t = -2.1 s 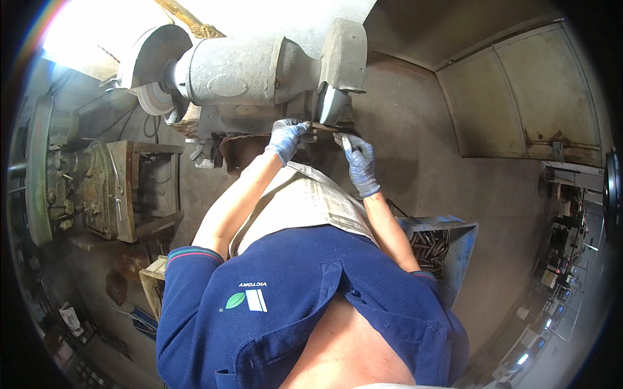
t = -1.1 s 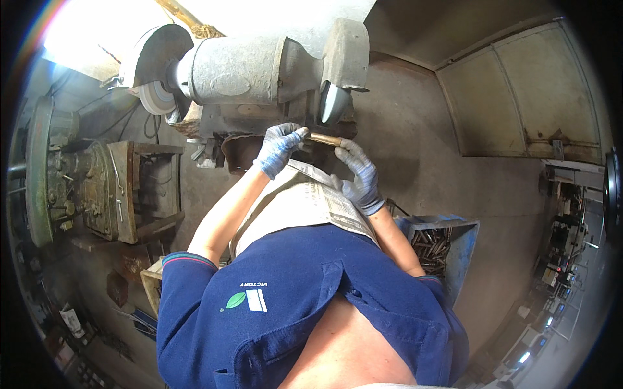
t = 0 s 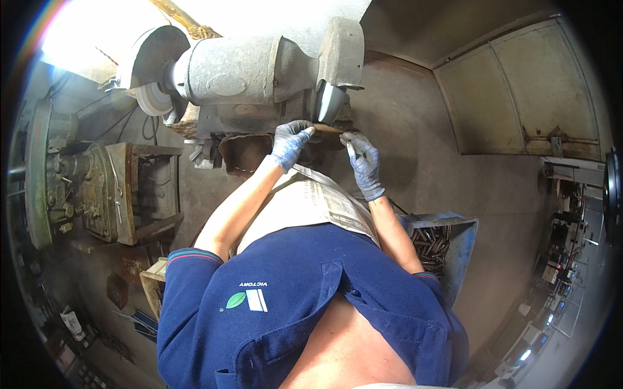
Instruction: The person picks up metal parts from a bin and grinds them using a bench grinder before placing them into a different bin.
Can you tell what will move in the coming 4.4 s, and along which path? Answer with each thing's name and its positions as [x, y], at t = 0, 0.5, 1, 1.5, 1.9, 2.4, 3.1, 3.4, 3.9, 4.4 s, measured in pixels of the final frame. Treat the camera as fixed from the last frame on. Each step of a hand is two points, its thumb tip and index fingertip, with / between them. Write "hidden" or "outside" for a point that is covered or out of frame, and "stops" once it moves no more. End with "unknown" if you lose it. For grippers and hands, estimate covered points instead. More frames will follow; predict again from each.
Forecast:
short metal tube with drilled holes: [328, 128] [330, 128] [309, 123] [325, 126] [309, 122] [317, 143] [368, 198] [439, 244] hidden hidden
left hand: [313, 129]/[315, 127] [316, 126]/[318, 125] [295, 123]/[298, 122] [310, 123]/[310, 126] [294, 120]/[295, 121] [295, 141]/[299, 137] [320, 186]/[324, 182] [308, 228]/[309, 227] [255, 243]/[255, 237] [180, 278]/[179, 277]
right hand: [348, 143]/[344, 136] [349, 141]/[345, 135] [326, 138]/[325, 132] [340, 137]/[336, 135] [329, 135]/[323, 129] [322, 178]/[331, 155] [363, 233]/[383, 214] [427, 257]/[436, 250] [363, 216]/[360, 212] [302, 212]/[296, 200]

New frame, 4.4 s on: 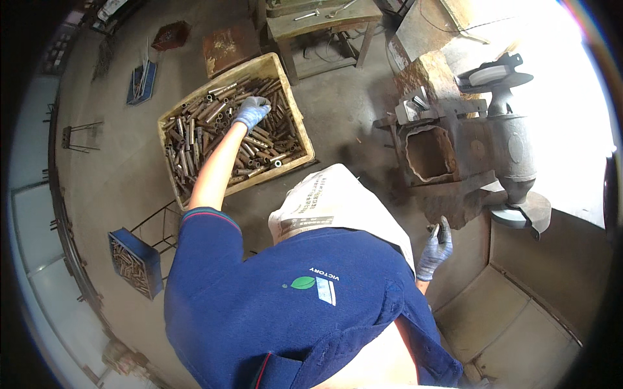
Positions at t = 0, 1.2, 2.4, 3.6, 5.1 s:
short metal tube with drilled holes: hidden [432, 174] [481, 218] [481, 216] [480, 198]
left hand: [269, 107]/[267, 106] [422, 154]/[424, 149] [476, 204]/[476, 204] [481, 208]/[480, 209] [478, 187]/[477, 188]
right hand: [437, 227]/[443, 218] [415, 219]/[432, 201] [471, 235]/[479, 231] [477, 233]/[481, 230] [474, 215]/[475, 210]

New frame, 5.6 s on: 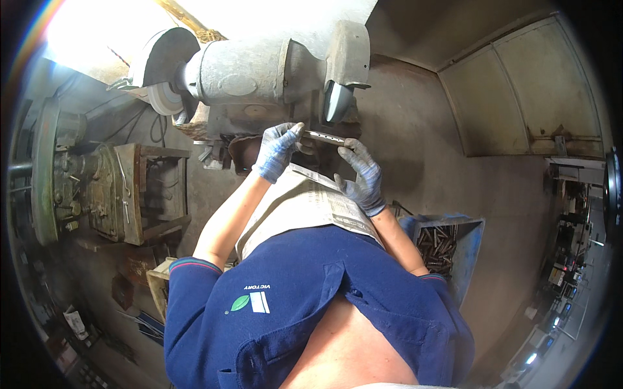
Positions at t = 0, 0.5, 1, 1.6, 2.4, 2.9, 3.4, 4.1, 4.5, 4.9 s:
short metal tube with drilled holes: [325, 137] [329, 137] [333, 134] [332, 128] [336, 128] [317, 126] [326, 143] [383, 184] hidden hidden
left hand: [301, 127]/[306, 132] [309, 131]/[310, 135] [315, 133]/[317, 132] [315, 126]/[317, 125] [320, 125]/[322, 127] [302, 127]/[303, 126] [304, 146]/[306, 136] [287, 184]/[286, 186] [283, 205]/[282, 207] [222, 229]/[222, 227]
right hand: [335, 172]/[341, 149] [345, 162]/[343, 148] [352, 149]/[346, 142] [349, 139]/[344, 135] [354, 138]/[347, 137] [337, 143]/[331, 136] [336, 175]/[342, 153] [375, 203]/[386, 197] [348, 192]/[351, 182] [284, 192]/[278, 189]

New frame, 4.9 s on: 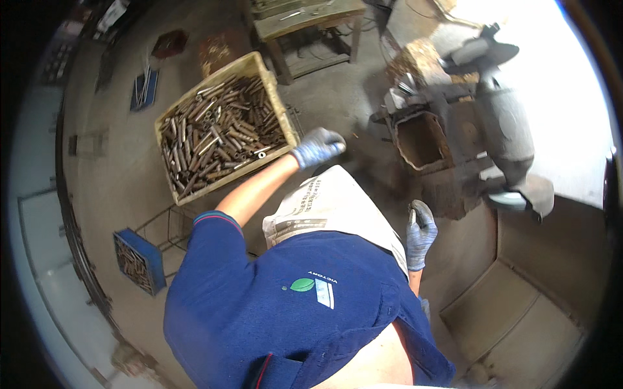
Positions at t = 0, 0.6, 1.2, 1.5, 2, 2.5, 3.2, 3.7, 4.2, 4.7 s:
short metal tube with drilled holes: hidden hidden hidden [278, 101] [441, 178] [468, 216] [482, 206] [487, 208] [483, 192] [483, 202]
left hand: [341, 148]/[340, 146] [279, 110]/[278, 109] [284, 113]/[280, 109] [269, 97]/[272, 93] [430, 169]/[432, 164] [459, 200]/[460, 197] [478, 191]/[478, 192] [485, 195]/[485, 197] [480, 179]/[479, 182] [482, 187]/[480, 191]
right hand: [413, 212]/[414, 204] [389, 191]/[391, 183] [396, 197]/[399, 190] [402, 189]/[406, 180] [427, 206]/[443, 194] [462, 238]/[468, 231] [473, 222]/[481, 220] [479, 224]/[485, 221] [477, 209]/[482, 207] [479, 215]/[479, 213]

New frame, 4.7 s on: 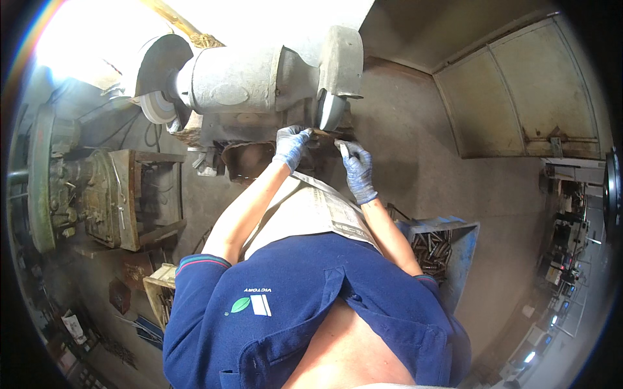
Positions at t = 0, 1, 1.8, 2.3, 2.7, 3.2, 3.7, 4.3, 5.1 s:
short metal tube with drilled holes: [328, 135] [318, 152] [327, 138] [321, 133] [328, 134] [316, 131] [312, 138] [321, 153] [321, 131]
left hand: [312, 129]/[315, 132] [295, 139]/[297, 145] [309, 137]/[311, 137] [306, 129]/[308, 131] [311, 129]/[314, 133] [300, 126]/[303, 128] [293, 140]/[296, 138] [300, 153]/[302, 148] [305, 125]/[307, 128]
right hand: [339, 147]/[338, 145] [325, 187]/[329, 164] [345, 153]/[342, 145] [338, 147]/[334, 141] [343, 147]/[339, 142] [334, 144]/[328, 143] [331, 158]/[327, 146] [332, 182]/[335, 165] [338, 143]/[332, 146]

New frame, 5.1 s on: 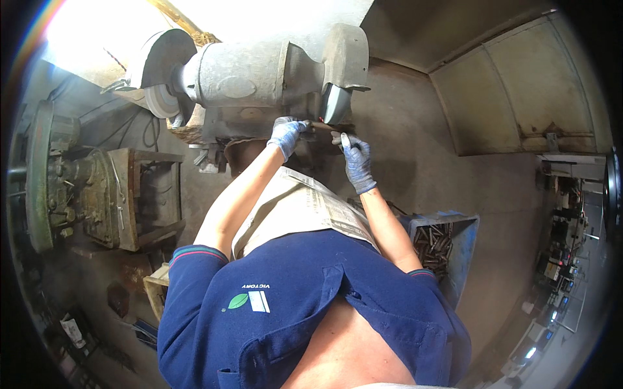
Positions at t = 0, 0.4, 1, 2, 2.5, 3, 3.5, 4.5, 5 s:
short metal tube with drilled holes: [324, 126] [316, 136] [393, 197] hidden hidden hidden hidden hidden hidden
short metal tube with drilled holes: hidden hidden hidden hidden hidden [179, 288] [219, 251] [315, 211] [330, 157]
left hand: [309, 121]/[310, 123] [296, 134]/[299, 135] [319, 190]/[319, 185] [191, 284]/[191, 282] [202, 258]/[200, 258] [178, 290]/[175, 286] [205, 255]/[207, 239] [324, 193]/[331, 193] [309, 160]/[312, 156]
right hand: [341, 137]/[335, 141] [329, 158]/[328, 146] [391, 227]/[401, 205] [349, 208]/[348, 199] [333, 231]/[330, 225] [321, 228]/[316, 223] [255, 271]/[241, 260] [336, 215]/[330, 211] [357, 168]/[346, 163]

